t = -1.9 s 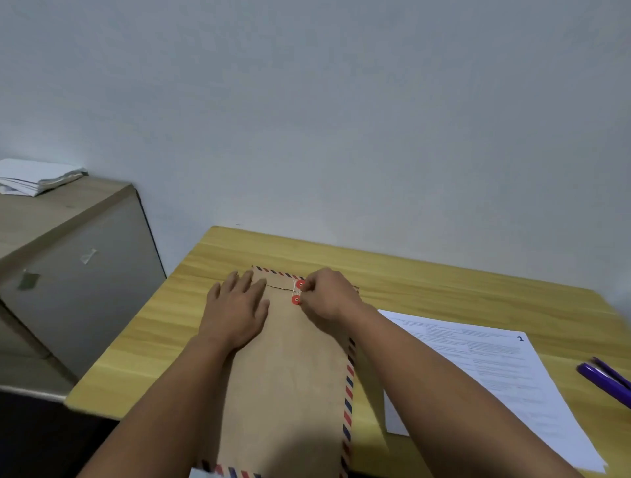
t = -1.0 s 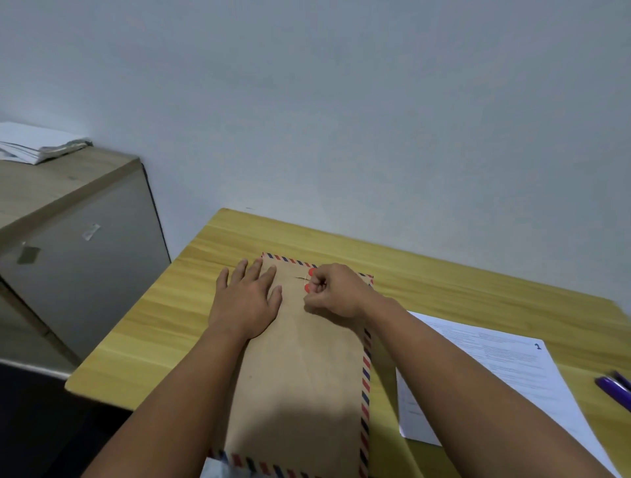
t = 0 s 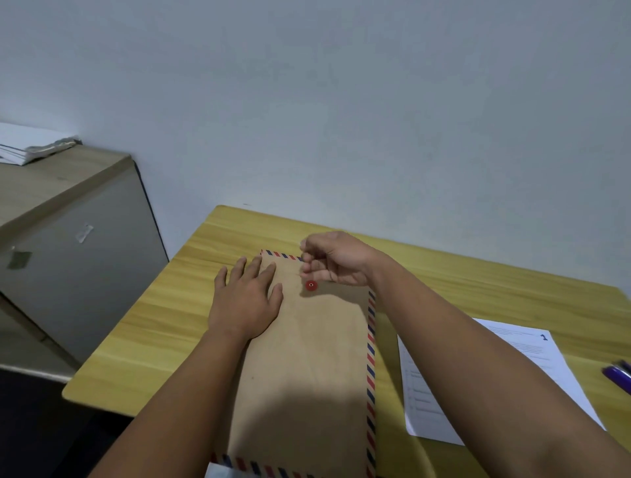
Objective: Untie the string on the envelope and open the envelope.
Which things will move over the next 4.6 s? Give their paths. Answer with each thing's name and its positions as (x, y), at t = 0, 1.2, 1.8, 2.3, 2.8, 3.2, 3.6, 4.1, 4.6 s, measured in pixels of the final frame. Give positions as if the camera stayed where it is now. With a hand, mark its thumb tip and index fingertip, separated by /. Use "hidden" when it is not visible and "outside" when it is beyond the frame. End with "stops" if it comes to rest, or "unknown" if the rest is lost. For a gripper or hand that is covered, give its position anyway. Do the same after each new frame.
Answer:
left hand: (278, 285)/(272, 265) (278, 285)/(272, 264) (279, 284)/(287, 261) stops
right hand: (300, 251)/(303, 253) (292, 275)/(300, 266) (306, 233)/(307, 236) (321, 247)/(321, 250) (338, 240)/(344, 244) (310, 284)/(314, 287) (337, 271)/(341, 278) (305, 247)/(302, 252) (368, 290)/(376, 287)

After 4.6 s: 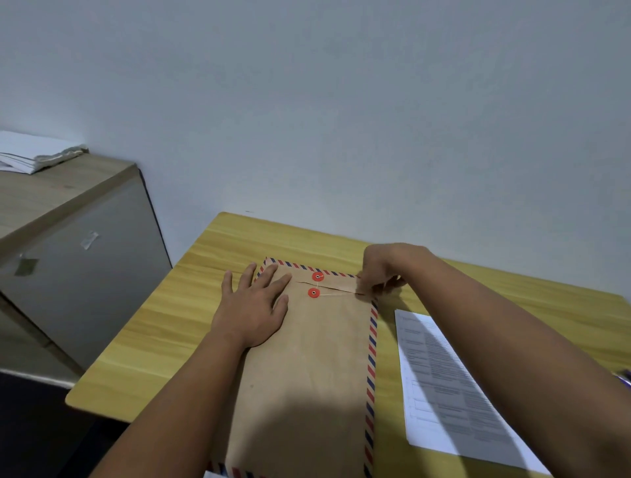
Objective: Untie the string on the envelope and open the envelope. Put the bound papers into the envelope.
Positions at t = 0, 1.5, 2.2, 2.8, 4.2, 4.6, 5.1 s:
brown airmail envelope with string tie: (302, 365) (270, 302) (287, 316) (282, 308) (279, 305) (276, 304) (288, 305)
bound white printed papers: (478, 389) (478, 389) (478, 389) (478, 389) (501, 297) (463, 309) (424, 315)
left hand: (285, 293)/(288, 270) (327, 295)/(317, 276) (384, 330)/(361, 282) (351, 326)/(353, 295) (354, 319)/(360, 294) (353, 318)/(358, 290) (368, 316)/(366, 299)
right hand: (368, 297)/(376, 294) (374, 279)/(375, 291) (403, 320)/(399, 337) (507, 347)/(531, 328) (615, 271)/(598, 232) (575, 301)/(558, 267) (512, 308)/(502, 277)

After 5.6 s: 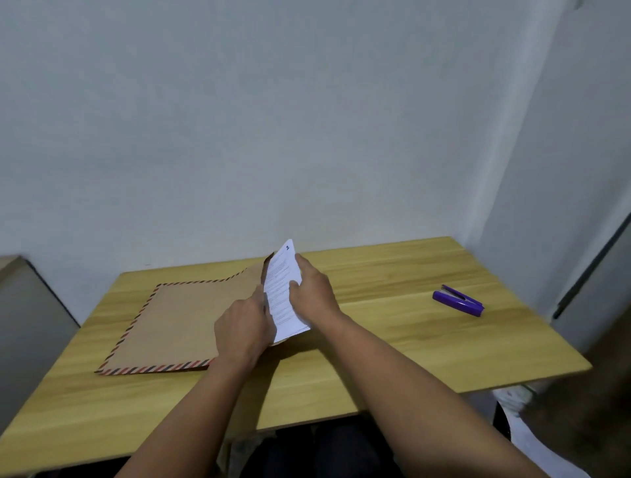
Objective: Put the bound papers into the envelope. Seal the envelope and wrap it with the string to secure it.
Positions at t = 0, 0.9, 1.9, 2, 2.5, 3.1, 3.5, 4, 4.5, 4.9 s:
brown airmail envelope with string tie: (197, 323) (199, 326) (256, 352) (281, 359) (333, 368) (322, 362) (322, 354) (323, 353) stops
left hand: (259, 303)/(259, 294) (269, 304)/(271, 283) (273, 304)/(267, 284) (274, 307)/(267, 286) (285, 329)/(273, 303) (308, 307)/(297, 286) (294, 294)/(280, 280) stops
right hand: (297, 281)/(299, 254) (278, 303)/(266, 284) (331, 305)/(322, 302) (346, 292)/(335, 292) (318, 296)/(316, 294) (320, 303)/(317, 287) (329, 297)/(329, 298) (329, 295)/(324, 288) (314, 259)/(320, 268) (317, 236)/(327, 245)

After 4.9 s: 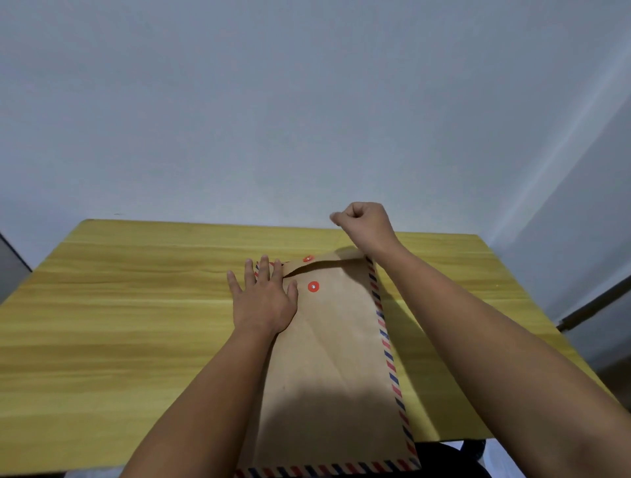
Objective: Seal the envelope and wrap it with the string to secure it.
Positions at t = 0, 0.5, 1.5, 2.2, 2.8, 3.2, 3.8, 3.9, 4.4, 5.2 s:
left hand: (292, 279)/(276, 258) (288, 284)/(281, 260) (285, 289)/(294, 270) (285, 287)/(293, 268) (285, 287)/(292, 269) (276, 285)/(283, 272) stops
right hand: (336, 215)/(347, 229) (341, 217)/(357, 225) (338, 298)/(341, 310) (338, 310)/(332, 312) (333, 310)/(334, 314) (297, 304)/(296, 314) (320, 271)/(322, 276) (324, 279)/(324, 281) (343, 300)/(337, 305) (297, 282)/(303, 289)

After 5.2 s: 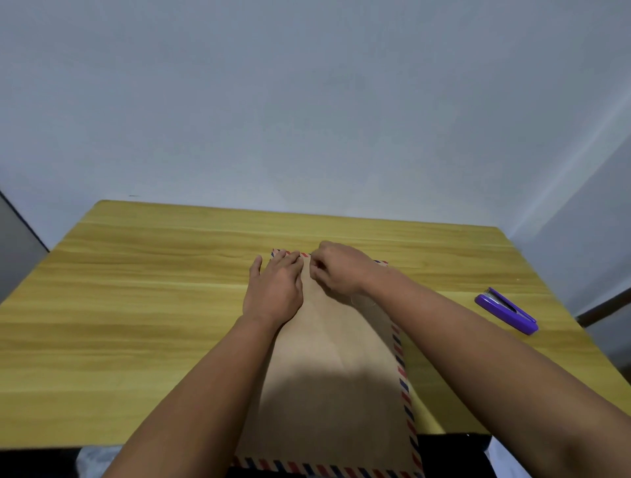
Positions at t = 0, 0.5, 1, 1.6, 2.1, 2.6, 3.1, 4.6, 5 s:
right hand: (314, 269)/(320, 276) (349, 256)/(351, 263) (320, 254)/(324, 258) (344, 292)/(350, 295) (317, 274)/(318, 281) (342, 257)/(334, 263) (345, 293)/(350, 297) (345, 286)/(348, 291) (335, 298)/(334, 301)

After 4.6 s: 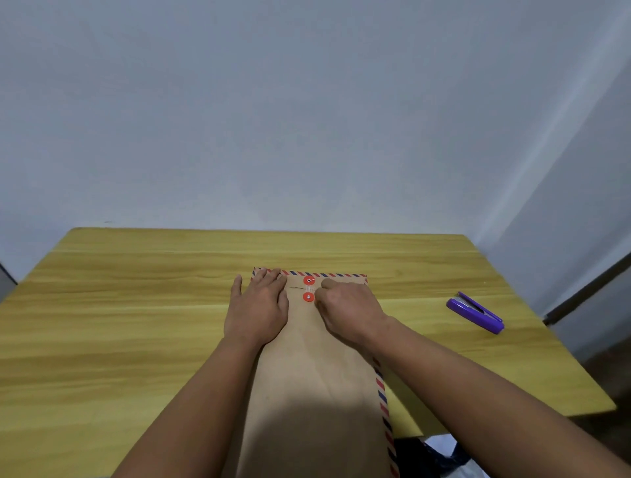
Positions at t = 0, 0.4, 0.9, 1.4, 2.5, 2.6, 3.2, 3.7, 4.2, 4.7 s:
brown airmail envelope with string tie: (310, 369) (310, 369) (312, 369) (310, 369) (311, 370) (311, 370) (326, 359) (346, 280) (340, 240) (311, 327)
left hand: (282, 290)/(284, 275) (281, 291)/(284, 273) (278, 290)/(285, 273) (278, 291)/(284, 274) (280, 289)/(283, 272) (280, 289)/(280, 271) (326, 297)/(300, 272) (349, 263)/(357, 246) (303, 181)/(307, 187) (285, 293)/(261, 268)
right hand: (324, 299)/(326, 304) (314, 311)/(314, 314) (303, 278)/(302, 283) (323, 283)/(324, 288) (347, 280)/(358, 287) (354, 276)/(362, 288) (375, 303)/(388, 306) (393, 179)/(383, 204) (405, 215)/(429, 200) (340, 305)/(362, 279)

